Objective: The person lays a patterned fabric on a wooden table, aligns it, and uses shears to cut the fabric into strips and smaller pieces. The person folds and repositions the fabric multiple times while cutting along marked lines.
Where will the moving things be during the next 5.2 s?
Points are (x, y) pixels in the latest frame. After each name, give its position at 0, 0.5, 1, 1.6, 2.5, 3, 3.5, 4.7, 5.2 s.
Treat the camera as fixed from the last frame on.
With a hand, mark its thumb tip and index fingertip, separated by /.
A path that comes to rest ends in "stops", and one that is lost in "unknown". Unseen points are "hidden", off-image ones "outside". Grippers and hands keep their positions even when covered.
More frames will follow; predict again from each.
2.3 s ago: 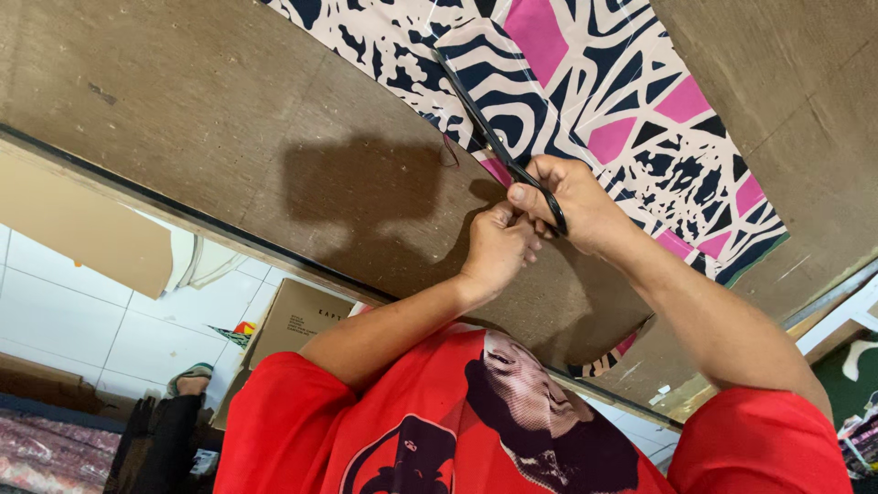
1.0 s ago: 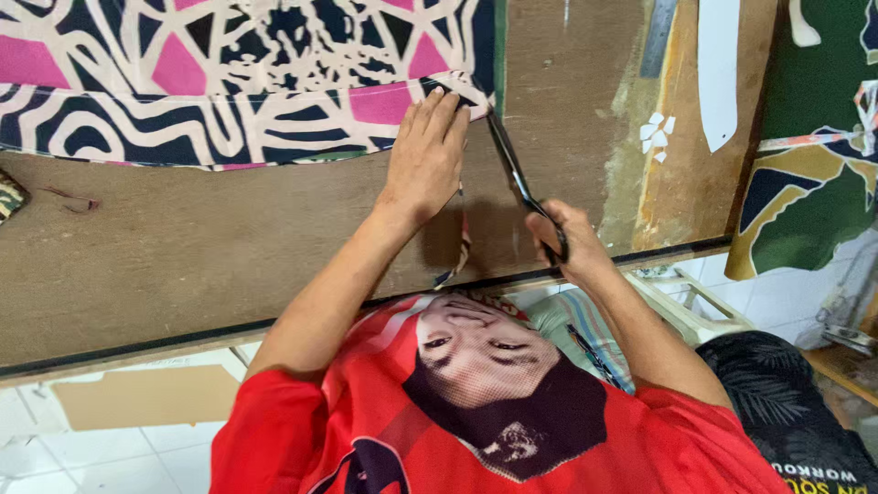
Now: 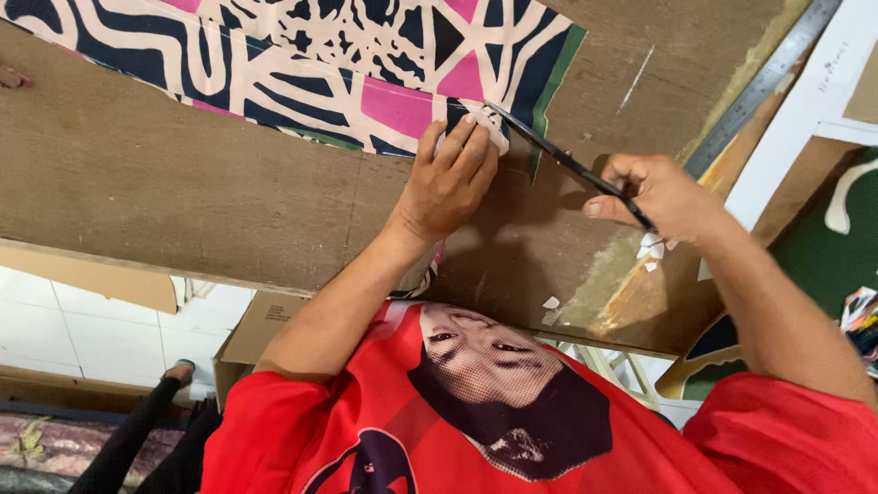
black tailor's shears: (569, 163) (591, 133) (571, 112) (525, 99) (451, 82) (396, 69) (370, 66) (308, 50) (310, 46)
long curved patterned fabric strip: (240, 75) (240, 75) (240, 75) (217, 59) (207, 60) (193, 57) (209, 67) (151, 44) (151, 44)
left hand: (489, 160)/(493, 139) (486, 159)/(492, 134) (489, 153)/(493, 131) (490, 153)/(491, 130) (493, 162)/(489, 152) (493, 160)/(499, 130) (500, 170)/(502, 140) (278, 120)/(280, 114) outside
right hand: (586, 210)/(610, 205) (619, 183)/(643, 165) (603, 164)/(627, 138) (559, 154)/(588, 121) (486, 135)/(515, 118) (434, 120)/(466, 111) (401, 120)/(437, 109) (328, 105)/(370, 94) (335, 101)/(377, 93)

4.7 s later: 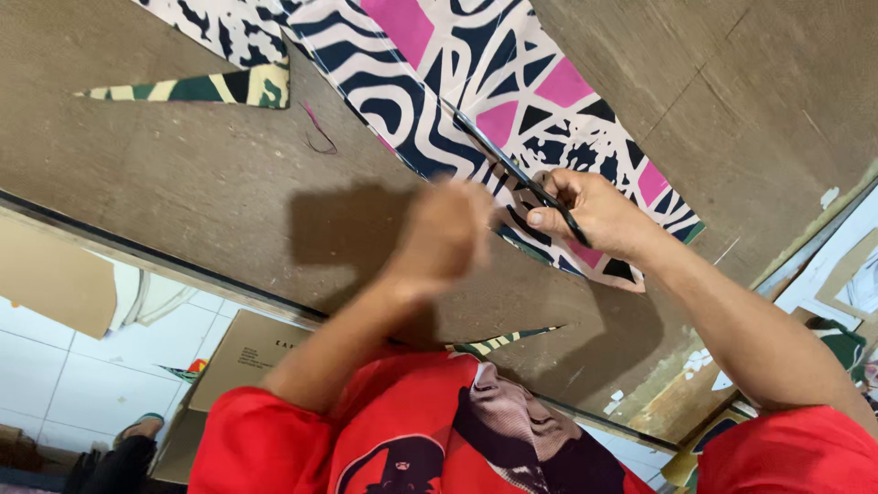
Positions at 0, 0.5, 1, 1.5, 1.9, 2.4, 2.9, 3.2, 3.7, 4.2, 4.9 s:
black tailor's shears: (519, 173) (521, 171) (517, 165) (502, 138) (505, 127) (528, 108) (544, 62) (568, 41) (548, 6) (530, 18) (488, 18)
left hand: (475, 215)/(479, 211) (450, 115)/(401, 49) (461, 125)/(409, 61) (466, 124)/(412, 60) (473, 126)/(422, 61) (478, 122)/(429, 59) (485, 117)/(439, 53) (483, 110)/(439, 46) (482, 102)/(438, 41) (480, 99)/(438, 41) (479, 89)/(441, 36)
right hand: (528, 218)/(551, 215) (536, 217)/(558, 216) (531, 213)/(554, 209) (518, 186)/(536, 184) (523, 166)/(538, 170) (553, 142)/(568, 134) (579, 78)/(587, 67) (599, 58)/(609, 25) (595, 7)/outside (586, 8)/outside (525, 5)/outside

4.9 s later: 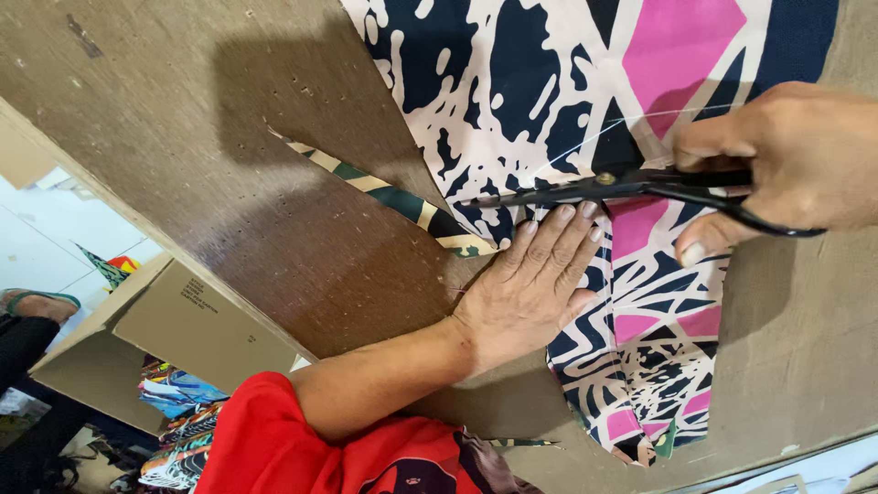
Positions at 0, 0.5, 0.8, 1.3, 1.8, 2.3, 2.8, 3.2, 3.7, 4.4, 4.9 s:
black tailor's shears: (631, 184) (589, 207) (537, 354) (671, 409) (678, 407) stops
large pink and navy patterned fabric: (604, 130) (604, 130) (604, 130) (604, 130) (616, 132) (695, 242) (683, 95) (764, 34) (741, 111) stops
folded green and yellow fabric: hidden hidden hidden hidden hidden hidden hidden hidden outside outside (711, 53)
tapered green and pink fabric scrap: (398, 200) (398, 200) (344, 306) (500, 368) stops
left hand: (593, 294)/(591, 222) (606, 315)/(606, 241) (595, 323)/(612, 260) (587, 313)/(597, 262) (516, 265)/(526, 220) (425, 267)/(416, 246) outside outside outside outside outside
right hand: (693, 254)/(707, 197) (657, 277)/(662, 217) (596, 461)/(633, 379) (644, 414)/(648, 432) (655, 363)/(676, 368) (796, 447)/(805, 446) outside (789, 144)/(851, 137) outside outside (763, 162)/(803, 129)

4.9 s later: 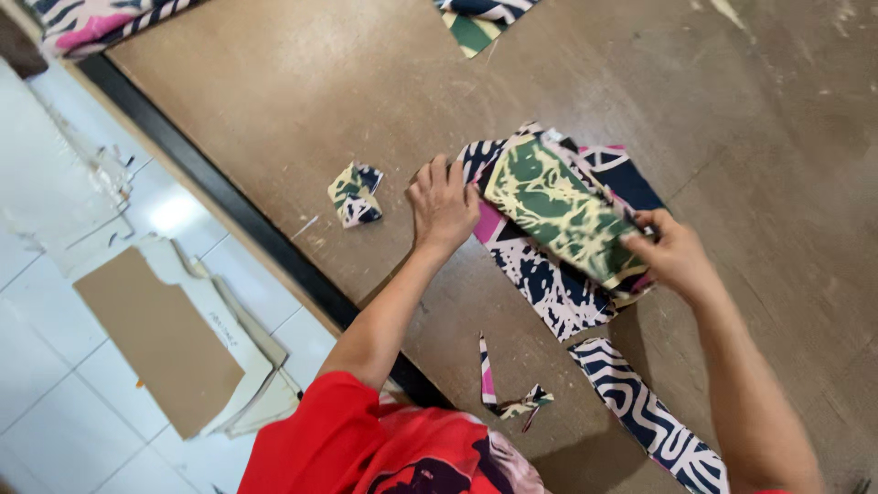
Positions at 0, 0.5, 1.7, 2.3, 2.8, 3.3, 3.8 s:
large pink and navy patterned fabric: (556, 281) (563, 260) (666, 340) (649, 345) (661, 384) outside hidden
folded green and yellow fabric: (565, 209) (562, 219) (655, 291) (645, 296) (607, 328) outside hidden
left hand: (474, 190)/(460, 165) (472, 190)/(464, 179) (616, 300)/(622, 287) (643, 300)/(645, 289) (584, 328)/(583, 308) (535, 387)/(555, 355) (519, 385)/(524, 381)
right hand: (623, 243)/(638, 225) (542, 290)/(565, 251) (654, 333)/(631, 297) (623, 310)/(622, 301) (597, 367)/(600, 337) outside outside

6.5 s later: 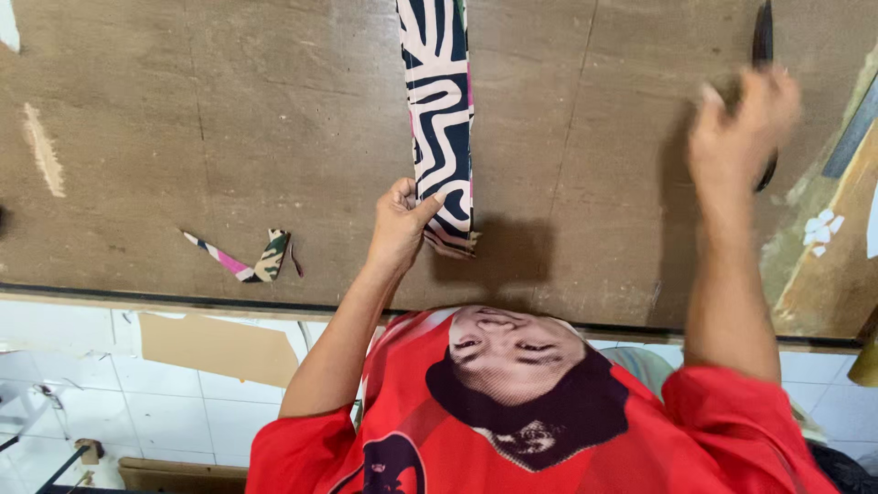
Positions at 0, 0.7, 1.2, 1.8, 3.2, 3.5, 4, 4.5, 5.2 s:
black tailor's shears: (763, 62) (688, 152) (539, 278) (504, 245) (499, 206) (497, 194) (501, 186) (495, 169) (492, 148)
long curved patterned fabric strip: (439, 89) (459, 151) (474, 156) stops
left hand: (441, 199)/(435, 195) (444, 128)/(438, 90) (465, 113)/(456, 78) (475, 188)/(473, 140) (486, 191)/(473, 129) (484, 192)/(472, 128) (467, 117)/(459, 66) (468, 115)/(458, 60) (472, 111)/(454, 62)
right hand: (698, 106)/(725, 83) (677, 191)/(686, 169) (545, 316)/(546, 311) (500, 275)/(508, 275) (493, 244)/(505, 251) (492, 233)/(501, 241) (490, 221)/(509, 231) (484, 202)/(504, 212) (484, 182)/(498, 196)

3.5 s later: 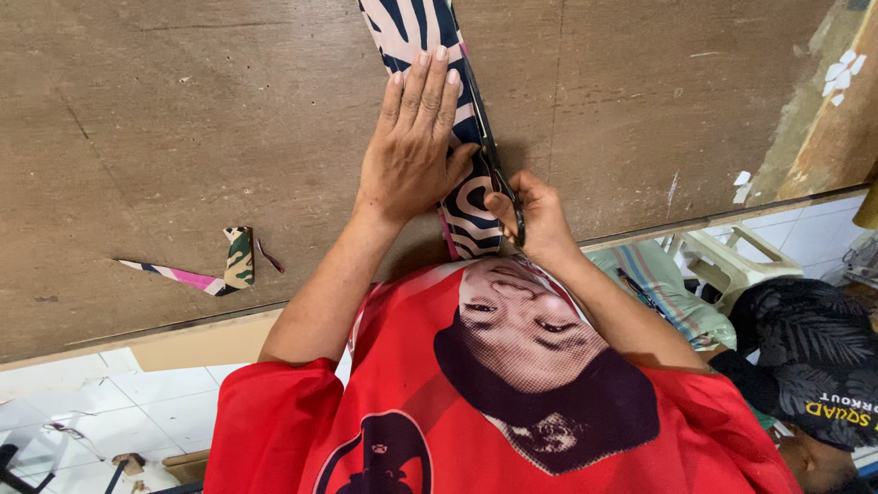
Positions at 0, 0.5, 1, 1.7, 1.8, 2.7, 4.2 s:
black tailor's shears: (490, 151) (494, 141) (486, 122) (481, 97) (482, 99) (478, 84) (467, 51)
left hand: (473, 150)/(450, 70) (442, 56)/outside (443, 54)/outside (449, 48)/outside (443, 43)/outside (408, 19)/outside (427, 40)/outside
right hand: (488, 197)/(498, 203) (484, 184)/(506, 189) (476, 163)/(499, 169) (475, 141)/(490, 152) (476, 142)/(491, 152) (465, 136)/(499, 145) (460, 99)/(490, 108)

